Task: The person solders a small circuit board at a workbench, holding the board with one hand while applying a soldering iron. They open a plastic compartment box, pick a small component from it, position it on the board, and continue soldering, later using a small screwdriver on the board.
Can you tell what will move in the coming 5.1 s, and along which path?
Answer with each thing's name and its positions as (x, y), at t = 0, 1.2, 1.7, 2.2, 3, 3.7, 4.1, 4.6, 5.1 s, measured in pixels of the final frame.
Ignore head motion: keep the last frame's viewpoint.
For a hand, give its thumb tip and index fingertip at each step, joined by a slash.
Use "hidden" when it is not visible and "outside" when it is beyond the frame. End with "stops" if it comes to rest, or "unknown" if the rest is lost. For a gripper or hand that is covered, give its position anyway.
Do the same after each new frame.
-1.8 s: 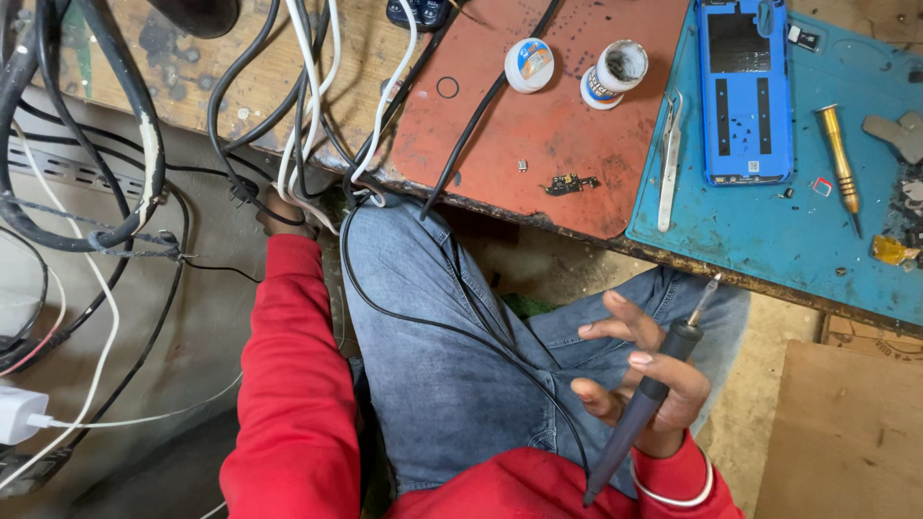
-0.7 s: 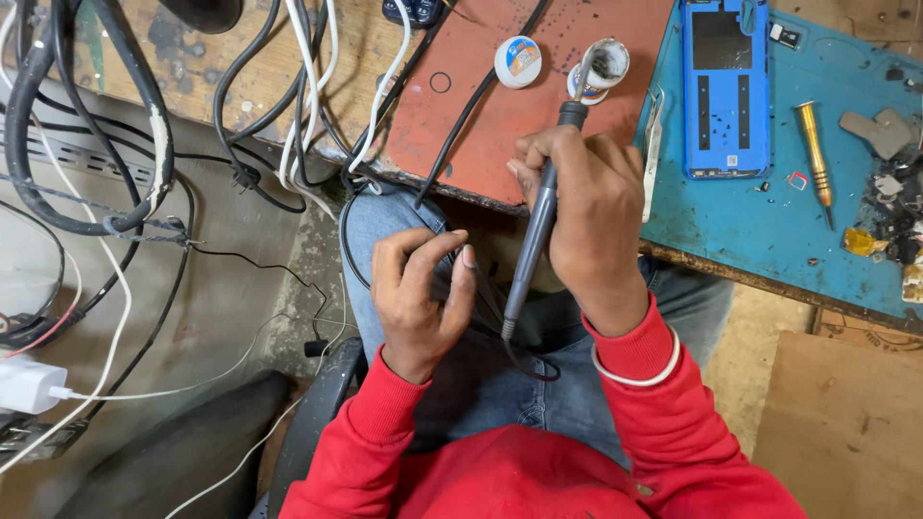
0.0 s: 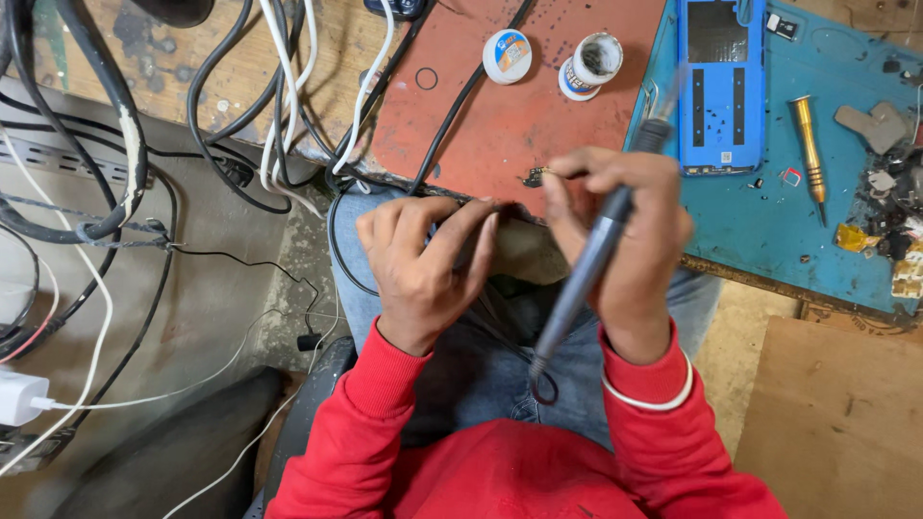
dark grey soldering iron: (598, 245) (677, 239) (676, 242) (668, 231) (668, 235) (660, 237) (657, 230) (643, 233) (629, 230)
small circuit board: (537, 176) (563, 152) (567, 152) (566, 153) (566, 154) (566, 159) (567, 156) (565, 153) (547, 168)
left hand: (491, 218)/(486, 201) (543, 176)/(549, 144) (545, 178)/(549, 142) (542, 180)/(547, 145) (543, 182)/(548, 146) (544, 184)/(551, 153) (547, 180)/(552, 149) (544, 162)/(553, 137) (532, 159)/(537, 145)
right hand: (553, 181)/(604, 179) (598, 166)/(655, 155) (596, 170)/(659, 163) (590, 166)/(658, 154) (591, 164)/(656, 157) (586, 162)/(658, 154) (587, 163)/(658, 154) (599, 167)/(664, 174) (588, 179)/(639, 186)

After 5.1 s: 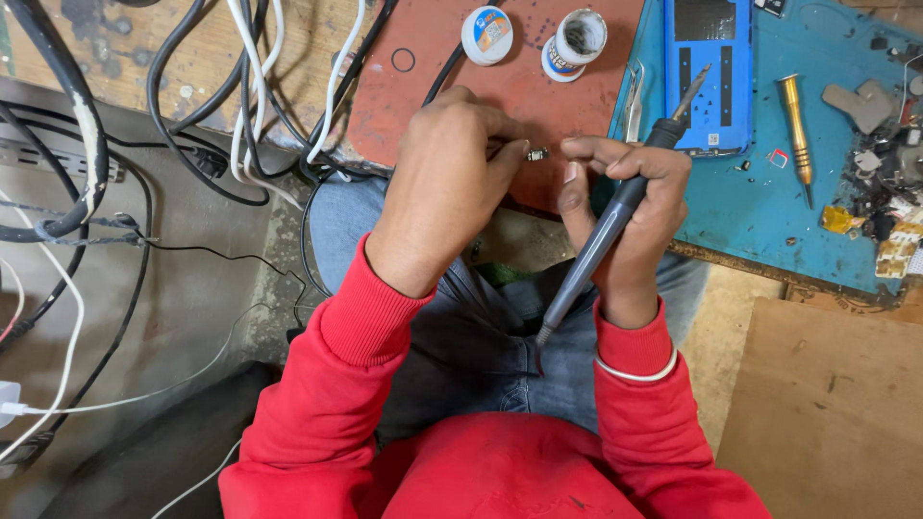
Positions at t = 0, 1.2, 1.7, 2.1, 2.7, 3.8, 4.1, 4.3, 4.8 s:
dark grey soldering iron: (616, 216) (614, 178) (664, 179) (695, 198) (639, 168) (655, 243) (650, 238) (649, 239) (663, 236)
small circuit board: (532, 154) hidden (537, 152) (537, 152) hidden (523, 143) (531, 145) (533, 135) (540, 110)
white flux jar: (574, 45) (589, 73) (584, 65) (576, 58) (591, 82) (574, 61) stops
thin metal blade applicator: hidden hidden (610, 83) (632, 89) (604, 89) (592, 147) (586, 149) (587, 149) (588, 140)
left hand: (516, 145)/(521, 130) (547, 99)/(592, 32) (556, 92)/(579, 35) (553, 87)/(577, 23) (557, 108)/(591, 51) (526, 153)/(516, 133) (527, 150)/(521, 135) (529, 149)/(521, 139) (529, 121)/(533, 102)
right hand: (574, 164)/(625, 171) (595, 99)/(625, 125) (641, 91)/(690, 123) (662, 100)/(730, 134) (617, 95)/(661, 112) (620, 165)/(685, 193) (608, 165)/(673, 192) (608, 165)/(674, 192) (616, 158)/(689, 182)

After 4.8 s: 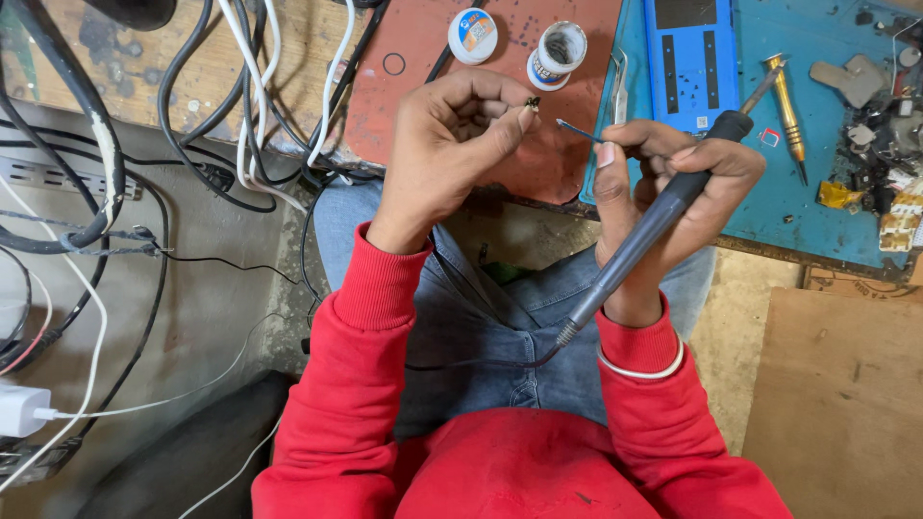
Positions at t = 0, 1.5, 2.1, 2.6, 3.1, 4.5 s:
dark grey soldering iron: (658, 221) (637, 202) (629, 200) (608, 201) (609, 201) (601, 199)
thin metal blade applicator: (578, 131) (566, 105) (550, 111) (542, 107) (545, 110) (548, 114)
right hand: (607, 147)/(681, 166) (597, 122)/(668, 138) (577, 132)/(650, 144) (565, 137)/(629, 145) (561, 140)/(628, 151) (566, 129)/(611, 148)

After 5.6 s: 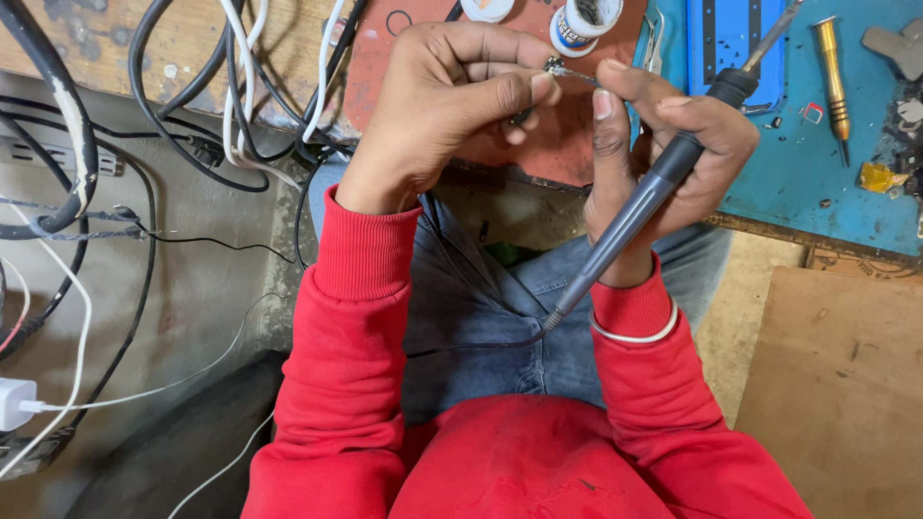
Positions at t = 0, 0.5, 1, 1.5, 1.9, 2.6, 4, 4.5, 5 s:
dark grey soldering iron: (652, 187) (660, 170) (663, 161) (668, 171) (686, 116) (612, 82) (649, 168) stops
small circuit board: (549, 71) (554, 72) (559, 75) (554, 67) (564, 67) (559, 110) (558, 55) stops
thin metal blade applicator: (578, 75) (574, 76) (575, 84) (587, 78) outside hidden (580, 66) stops
left hand: (529, 82)/(545, 59) (536, 84)/(554, 60) (534, 89)/(551, 59) (526, 82)/(542, 50) (551, 81)/(562, 53) (563, 119)/(573, 96) (543, 73)/(549, 46) (542, 69)/(547, 41) (541, 78)/(549, 40)
right hand: (607, 98)/(678, 104) (596, 85)/(674, 72) (595, 89)/(665, 74) (613, 96)/(689, 93) (687, 21)/(742, 3) (689, 16)/(683, 7) (604, 90)/(679, 115) stops

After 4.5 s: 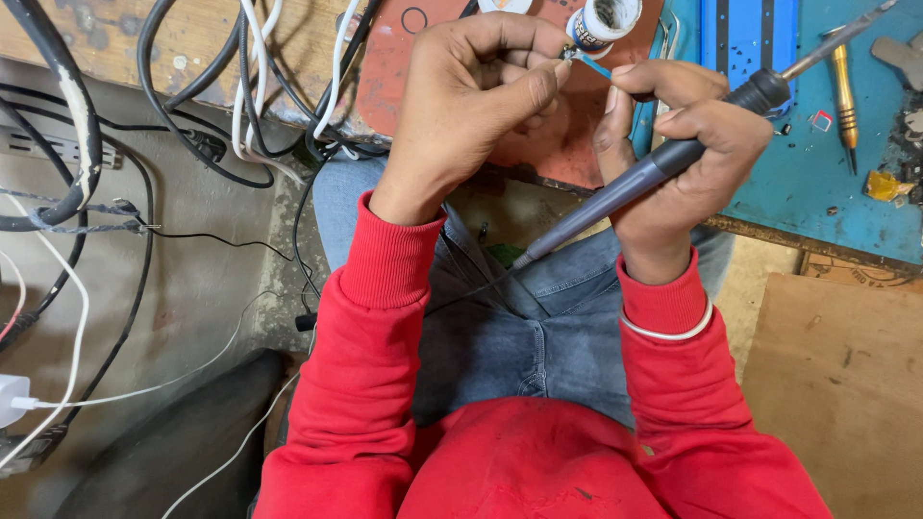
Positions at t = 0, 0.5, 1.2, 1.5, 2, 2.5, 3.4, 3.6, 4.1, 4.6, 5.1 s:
dark grey soldering iron: (656, 166) (662, 167) (658, 148) (680, 154) (686, 163) (637, 97) (642, 183) (630, 181) (634, 182) (662, 214) (653, 216)
small circuit board: (565, 56) (567, 58) (566, 61) (562, 53) (553, 67) (548, 65) (548, 83) (551, 89) (543, 95) (482, 179) (480, 177)
thin metal blade applicator: (594, 65) (594, 66) (594, 68) (621, 63) (624, 65) (622, 14) stops
left hand: (553, 71)/(558, 43) (551, 80)/(560, 42) (553, 81)/(559, 44) (551, 68)/(556, 40) (546, 56)/(549, 33) (546, 57)/(546, 33) (529, 96)/(541, 70) (533, 100)/(548, 71) (541, 104)/(549, 61) (478, 190)/(464, 164) (476, 185)/(458, 175)
right hand: (610, 94)/(681, 118) (615, 93)/(687, 118) (626, 72)/(680, 102) (652, 75)/(714, 102) (659, 82)/(728, 110) (646, 25)/(678, 35) (590, 115)/(637, 104) (573, 112)/(628, 104) (581, 108)/(643, 103) (616, 160)/(672, 104) (603, 175)/(632, 119)

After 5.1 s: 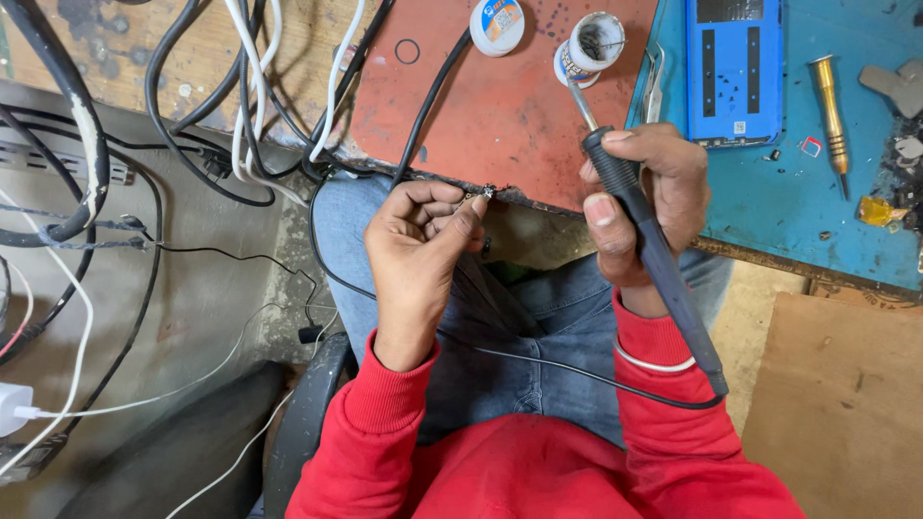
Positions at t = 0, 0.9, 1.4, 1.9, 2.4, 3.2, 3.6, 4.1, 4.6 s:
dark grey soldering iron: (645, 238) (660, 269) (654, 270) (590, 265) (587, 268) (619, 270) (649, 280) stops
small circuit board: (477, 196) (480, 190) (477, 192) (444, 191) (444, 187) (447, 187) (485, 184) stops
left hand: (473, 204)/(456, 194) (482, 196)/(464, 185) (473, 197)/(455, 187) (435, 201)/(418, 189) (431, 199)/(417, 187) (439, 197)/(426, 186) (480, 191)/(467, 184) stops
right hand: (595, 197)/(623, 143) (554, 222)/(573, 196) (570, 226)/(582, 190) (525, 221)/(550, 189) (520, 213)/(547, 189) (541, 219)/(556, 186) (557, 225)/(572, 203) (552, 226)/(572, 203) (546, 229)/(568, 206)

